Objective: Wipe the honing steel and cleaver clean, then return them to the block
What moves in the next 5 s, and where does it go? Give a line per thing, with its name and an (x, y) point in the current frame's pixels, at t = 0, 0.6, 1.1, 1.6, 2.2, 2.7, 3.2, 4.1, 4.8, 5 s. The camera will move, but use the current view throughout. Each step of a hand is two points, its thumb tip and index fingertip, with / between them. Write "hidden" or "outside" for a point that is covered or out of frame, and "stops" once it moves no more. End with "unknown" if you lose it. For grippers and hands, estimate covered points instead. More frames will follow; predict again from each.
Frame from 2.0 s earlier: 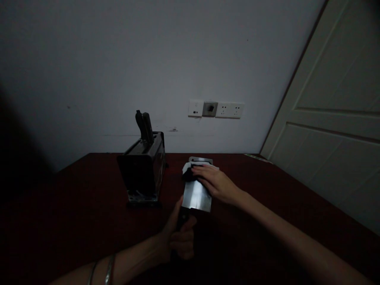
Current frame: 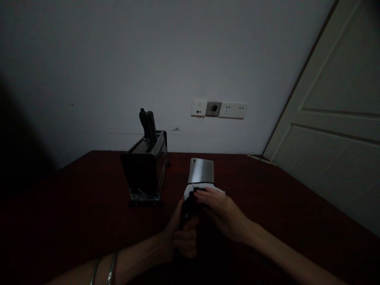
steel cleaver with black handle: (199, 180) (200, 190) (200, 190) (200, 190) (202, 192) (199, 189) (199, 186) stops
black and white wiping cloth: (195, 196) (206, 162) (193, 183) (194, 189) (205, 178) (194, 187) (197, 194) (197, 198) (199, 201) (195, 201)
left hand: (187, 200)/(183, 229) (187, 200)/(183, 230) (189, 202)/(183, 233) (189, 202)/(184, 231) (190, 202)/(185, 232) (196, 228)/(186, 232) (197, 225)/(187, 230) stops
right hand: (207, 209)/(194, 199) (215, 171)/(205, 164) (203, 196)/(191, 188) (204, 201)/(192, 194) (213, 184)/(204, 179) (205, 195)/(190, 187) (203, 198)/(194, 193) (201, 208)/(191, 206) (199, 214)/(192, 211) (196, 211)/(189, 208)

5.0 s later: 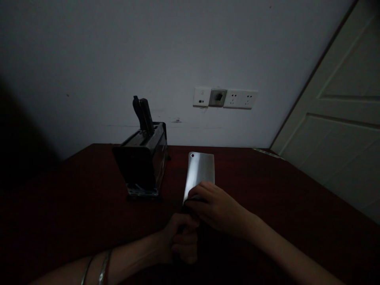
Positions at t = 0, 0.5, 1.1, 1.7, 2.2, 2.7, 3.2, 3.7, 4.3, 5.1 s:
steel cleaver with black handle: (198, 181) (201, 180) (207, 178) (205, 178) (205, 178) (208, 179) (209, 179) (205, 180) (207, 180) (204, 177)
left hand: (197, 226)/(180, 234) (197, 230)/(182, 235) (206, 244)/(180, 252) (200, 238)/(179, 247) (201, 240)/(176, 251) (204, 248)/(178, 256) (206, 251)/(179, 258) (206, 252)/(179, 257) (205, 257)/(179, 258) (200, 245)/(179, 248)
right hand: (194, 210)/(186, 206) (195, 210)/(185, 207) (196, 214)/(188, 211) (193, 214)/(187, 210) (195, 215)/(190, 213) (198, 218)/(191, 214) (196, 219)/(189, 214) (204, 220)/(200, 220) (203, 219)/(197, 217) (208, 213)/(201, 214)

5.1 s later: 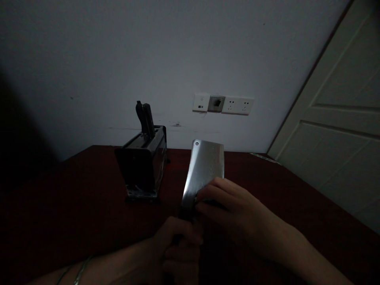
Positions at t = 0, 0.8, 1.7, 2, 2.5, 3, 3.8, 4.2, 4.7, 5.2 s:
steel cleaver with black handle: (202, 178) (205, 173) (212, 174) (214, 173) (206, 170) (202, 173) (196, 174) (193, 170) stops
black and white wiping cloth: hidden (223, 174) (226, 169) (224, 171) (221, 173) (209, 188) hidden hidden hidden hidden
left hand: (198, 242)/(178, 245) (195, 218)/(196, 233) (211, 221)/(204, 226) (215, 225)/(209, 223) (211, 217)/(203, 217) (208, 214)/(204, 223) (206, 214)/(206, 214) (202, 212)/(201, 211) (203, 211)/(202, 211) (201, 211)/(200, 203)
right hand: (206, 211)/(199, 212) (232, 183)/(220, 178) (237, 177)/(224, 170) (234, 179)/(221, 172) (231, 181)/(218, 175) (220, 194)/(206, 193) (203, 206)/(202, 207) (205, 205)/(205, 206) (204, 203)/(203, 205) (199, 204)/(196, 206)

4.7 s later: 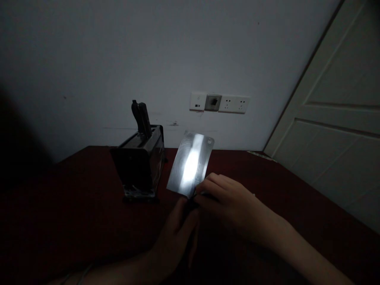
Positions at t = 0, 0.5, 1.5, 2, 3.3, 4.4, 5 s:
steel cleaver with black handle: (190, 169) (190, 169) (188, 170) (190, 171) (186, 167) (197, 182) (205, 180)
left hand: (200, 209)/(199, 209) (198, 209)/(197, 201) (198, 210)/(195, 202) (199, 212)/(200, 209) (194, 200)/(195, 213) (211, 194)/(213, 210) (224, 194)/(222, 210)
right hand: (200, 201)/(199, 204) (195, 203)/(193, 204) (200, 202)/(199, 206) (208, 205)/(199, 209) (211, 193)/(201, 192) (220, 273)/(211, 236) (213, 254)/(214, 226)

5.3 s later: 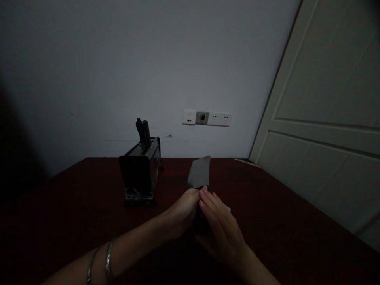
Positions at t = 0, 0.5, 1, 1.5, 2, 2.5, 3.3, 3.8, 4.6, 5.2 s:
steel cleaver with black handle: (198, 176) (199, 175) (201, 163) (202, 156) (185, 154) (154, 121) (111, 99) (113, 114) (121, 117) (123, 118)
left hand: (210, 187)/(213, 201) (208, 183)/(209, 201) (201, 168)/(209, 180) (184, 122)/(185, 121) (197, 137)/(205, 133) (172, 88)/(171, 90) (120, 34)/(111, 41) (118, 66)/(112, 69) (125, 71)/(121, 77) (127, 76)/(128, 79)
right hand: (200, 228)/(198, 204) (210, 227)/(197, 207) (207, 201)/(196, 182) (208, 131)/(204, 123) (183, 113)/(180, 110) (157, 54)/(156, 78) (214, 167)/(212, 169) (216, 180)/(213, 180) stops

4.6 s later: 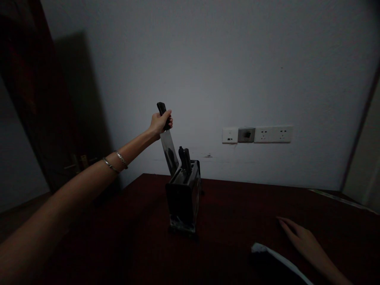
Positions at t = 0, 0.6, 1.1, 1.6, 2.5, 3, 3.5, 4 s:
steel cleaver with black handle: (169, 147) (170, 148) (171, 149) (171, 150) (172, 154) (173, 157) (174, 162) (174, 165)
left hand: (172, 110)/(169, 115) (173, 113)/(174, 116) (175, 113)/(176, 117) (176, 115)/(177, 118) (179, 120)/(180, 123) (179, 126)/(180, 129) (181, 133)/(182, 136) (181, 138)/(181, 141)

